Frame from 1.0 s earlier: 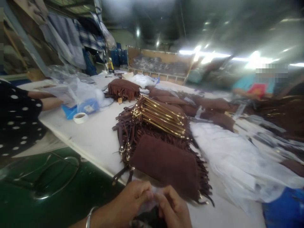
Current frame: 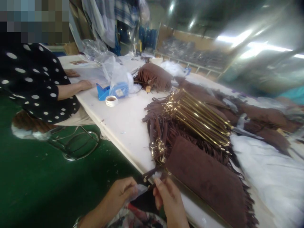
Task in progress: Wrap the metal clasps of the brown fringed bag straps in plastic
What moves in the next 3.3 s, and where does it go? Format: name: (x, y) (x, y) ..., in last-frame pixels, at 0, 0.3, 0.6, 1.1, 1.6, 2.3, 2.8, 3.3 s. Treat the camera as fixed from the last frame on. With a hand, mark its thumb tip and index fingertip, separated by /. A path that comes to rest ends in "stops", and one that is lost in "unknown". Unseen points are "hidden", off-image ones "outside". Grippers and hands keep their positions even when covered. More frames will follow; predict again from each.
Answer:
clear plastic sleeve: (139, 191) (141, 194) (143, 194) (149, 197) (155, 193) (157, 193) (162, 190) (165, 185)
brown strap with gold clasp: (154, 178) (155, 179) (156, 182) (159, 183) (161, 184) (161, 184) (165, 182) (168, 179)
left hand: (139, 188)/(137, 194) (143, 190)/(140, 197) (146, 191)/(143, 197) (153, 193)/(152, 197) (157, 185)/(158, 192) (157, 181)/(161, 181) (160, 178)/(162, 178) (169, 172)/(166, 174)
right hand: (158, 178)/(156, 188) (158, 177)/(155, 188) (158, 179)/(157, 188) (159, 180)/(157, 188) (164, 190)/(161, 190) (168, 187)/(165, 194) (171, 180)/(168, 183) (173, 179)/(171, 180)

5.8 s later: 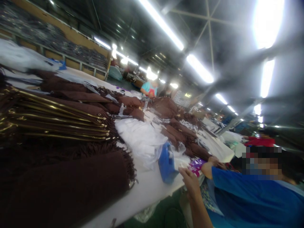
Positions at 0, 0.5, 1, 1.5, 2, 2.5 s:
piece of clear tape: (178, 168) (177, 185) outside outside outside outside
right hand: (178, 168)/(178, 170) (177, 183)/(178, 186) outside outside outside outside

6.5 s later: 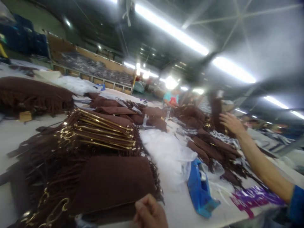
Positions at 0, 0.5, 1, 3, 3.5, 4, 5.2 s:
clear plastic sleeve: hidden hidden hidden (193, 193) outside hidden hidden

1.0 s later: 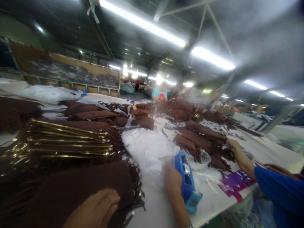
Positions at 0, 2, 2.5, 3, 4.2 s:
clear plastic sleeve: hidden (159, 194) outside hidden hidden

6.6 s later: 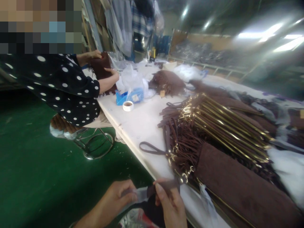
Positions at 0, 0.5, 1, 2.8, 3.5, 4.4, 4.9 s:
clear plastic sleeve: (134, 198) (144, 202) (139, 204) (168, 199) (180, 196) (188, 196) (186, 194)
brown strap with gold clasp: (164, 186) (167, 186) (159, 194) (174, 196) (185, 196) (195, 194) (193, 196)
left hand: (138, 195)/(135, 200) (147, 200)/(149, 203) (139, 202)/(137, 208) (176, 190)/(176, 203) (189, 184)/(185, 200) (194, 183)/(190, 197) (186, 200)/(190, 195)
right hand: (159, 185)/(158, 182) (157, 185)/(157, 184) (188, 201)/(181, 190) (183, 198)/(182, 197) (188, 194)/(186, 199) (200, 190)/(195, 192) (201, 194)/(200, 199)

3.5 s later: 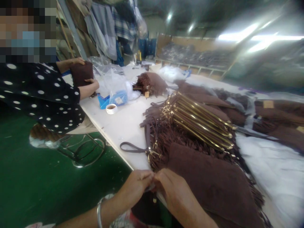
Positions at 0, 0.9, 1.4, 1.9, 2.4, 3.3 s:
clear plastic sleeve: (150, 187) (158, 186) (158, 184) (157, 187) (156, 189) (141, 211)
brown strap with gold clasp: (152, 185) (161, 183) (160, 184) (161, 186) (160, 186) (148, 203)
left hand: (158, 174)/(156, 190) (164, 173)/(161, 187) (158, 190)/(162, 186) (162, 195)/(162, 188) (166, 197)/(165, 188) (156, 192)/(156, 187)
right hand: (159, 184)/(156, 188) (169, 179)/(165, 182) (170, 182)/(168, 186) (176, 184)/(172, 186) (172, 193)/(162, 185) (169, 189)/(163, 192)

